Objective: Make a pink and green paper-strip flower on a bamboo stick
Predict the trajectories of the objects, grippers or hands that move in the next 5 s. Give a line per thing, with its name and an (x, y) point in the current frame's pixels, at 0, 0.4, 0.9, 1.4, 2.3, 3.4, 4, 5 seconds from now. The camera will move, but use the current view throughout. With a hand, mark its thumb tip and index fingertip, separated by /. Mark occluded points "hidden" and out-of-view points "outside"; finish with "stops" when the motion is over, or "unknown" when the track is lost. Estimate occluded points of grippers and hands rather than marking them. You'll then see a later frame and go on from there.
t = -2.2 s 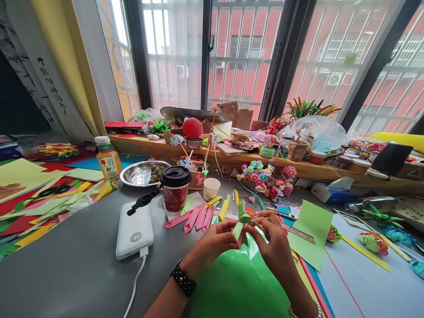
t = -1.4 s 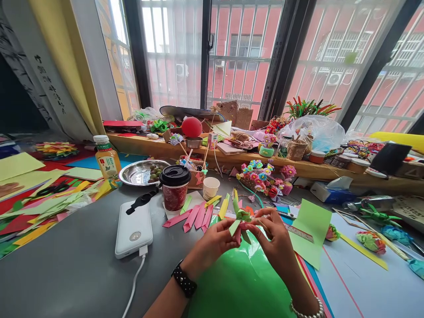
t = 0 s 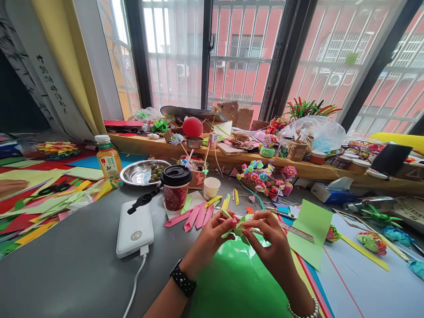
pink and green paper-strip flower: (238, 226) (238, 237) (241, 255) (233, 252) (234, 234) (235, 233) stops
bamboo stick: (265, 233) (267, 226) (263, 217) (262, 217) (262, 217) (260, 217) (263, 219) (270, 242)
left hand: (234, 219)/(235, 217) (236, 225)/(239, 227) (239, 234)/(240, 238) (229, 216)/(241, 244) (232, 215)/(240, 234) unknown
right hand: (246, 230)/(242, 227) (254, 228)/(247, 224) (244, 238)/(238, 235) (243, 238)/(248, 235) (246, 233)/(244, 236) (244, 229)/(243, 233) (246, 228)/(244, 230) (245, 229)/(239, 226)

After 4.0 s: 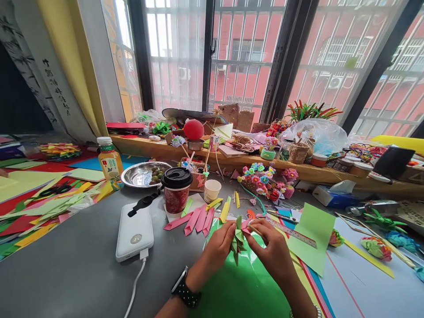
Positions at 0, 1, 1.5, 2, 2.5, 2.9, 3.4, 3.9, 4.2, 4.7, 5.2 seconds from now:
pink and green paper-strip flower: (238, 237) (237, 234) (233, 243) (231, 247) (231, 245) (230, 245) (229, 245) (233, 243) stops
bamboo stick: (265, 223) (272, 247) (268, 245) (267, 246) (265, 253) (265, 247) (266, 253) (269, 250) (269, 252) (273, 250) (274, 253)
right hand: (248, 232)/(245, 234) (247, 232)/(241, 230) (246, 238)/(240, 236) (243, 241)/(238, 238) (242, 243)/(235, 236) (243, 236)/(235, 235) (242, 245)/(233, 236) (244, 239)/(238, 237) (244, 243)/(236, 239) (246, 239)/(242, 239) (247, 243)/(243, 243)

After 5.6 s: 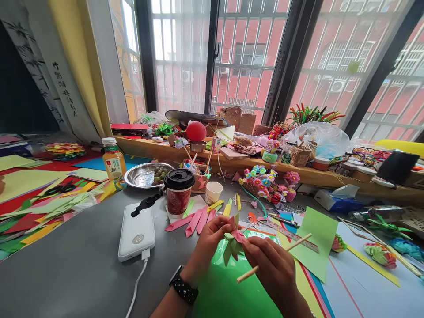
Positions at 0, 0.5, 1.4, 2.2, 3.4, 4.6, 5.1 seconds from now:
pink and green paper-strip flower: (234, 241) (240, 229) (246, 228) (247, 227) (245, 229) (250, 226) (246, 225)
bamboo stick: (274, 258) (277, 241) (276, 242) (276, 239) (277, 233) (283, 240) (283, 244)
left hand: (234, 226)/(233, 229) (236, 230)/(237, 229) (239, 246)/(250, 247) (238, 248)/(249, 249) (236, 237)/(244, 234) (246, 248)/(246, 240) (243, 234)/(240, 219)
right hand: (246, 249)/(242, 248) (257, 232)/(252, 232) (257, 230)/(255, 237) (253, 232)/(253, 236) (251, 234)/(249, 233) (259, 232)/(254, 233) (257, 235)/(251, 235)

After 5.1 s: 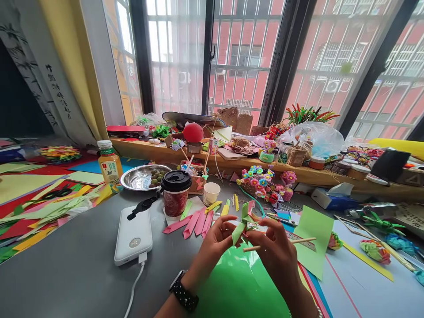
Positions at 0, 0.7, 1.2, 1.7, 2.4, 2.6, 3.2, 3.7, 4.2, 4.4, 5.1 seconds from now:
pink and green paper-strip flower: (243, 225) (241, 227) (233, 226) (232, 227) (235, 229) (235, 231) (236, 233) (236, 232) (238, 234) (236, 232) (241, 230)
bamboo stick: (280, 244) (276, 248) (272, 250) (270, 248) (270, 247) (268, 248) (269, 245) (270, 247) (270, 245) (269, 243) (272, 245)
left hand: (240, 235)/(238, 220) (240, 237)/(240, 223) (238, 231)/(237, 230) (243, 235)/(239, 232) (241, 237)/(240, 233) (240, 239)/(240, 234) (241, 238)/(242, 239) (243, 250)/(236, 212) (244, 246)/(238, 218) (244, 242)/(237, 217) (241, 235)/(228, 216)
right hand: (254, 236)/(248, 235) (249, 239)/(247, 234) (245, 244)/(238, 239) (244, 242)/(238, 240) (246, 240)/(240, 242) (245, 242)/(241, 245) (246, 239)/(244, 241) (243, 242)/(242, 246) (247, 240)/(243, 243) (247, 239)/(243, 240) (250, 234)/(242, 236)

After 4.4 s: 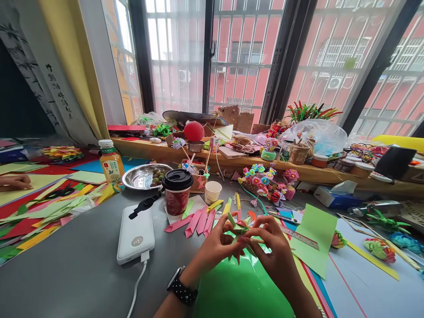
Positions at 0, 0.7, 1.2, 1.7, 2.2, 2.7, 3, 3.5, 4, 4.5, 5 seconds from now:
bamboo stick: (272, 242) (275, 244) (272, 244) (283, 240) (278, 248) (280, 246) (278, 244) (277, 247) (275, 250) (277, 247) (267, 245)
left hand: (247, 241)/(239, 215) (243, 234)/(230, 215) (245, 237)/(244, 234) (241, 230)/(240, 231) (240, 232)/(239, 232) (243, 237)/(244, 234) (240, 234)/(241, 235) (240, 235)/(241, 235) (238, 238)/(244, 239) (238, 234)/(243, 238) (222, 210)/(236, 217)
right hand: (249, 238)/(245, 238) (252, 233)/(245, 235) (249, 234)/(242, 235) (263, 227)/(255, 222) (246, 236)/(243, 233) (248, 234)/(240, 230) (245, 236)/(239, 233) (245, 235)/(241, 236) (245, 236)/(243, 241) (246, 234)/(242, 239) (242, 242)/(239, 246)

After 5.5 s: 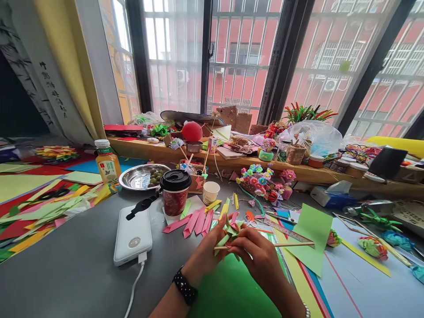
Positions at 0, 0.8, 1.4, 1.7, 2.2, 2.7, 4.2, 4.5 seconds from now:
pink and green paper-strip flower: (231, 234) (231, 233) (229, 231) (230, 231) (241, 228) (240, 232) (237, 239) (236, 237)
left hand: (230, 220)/(239, 216) (228, 218)/(237, 221) (223, 217)/(232, 213) (227, 218)/(233, 211) (238, 238)/(238, 232) (239, 240)/(240, 240) stops
right hand: (232, 245)/(229, 247) (236, 242)/(232, 243) (233, 245)/(231, 245) (234, 243)/(230, 243) (247, 233)/(241, 234) (242, 237)/(238, 238) (242, 240)/(242, 243) (241, 240)/(242, 243)

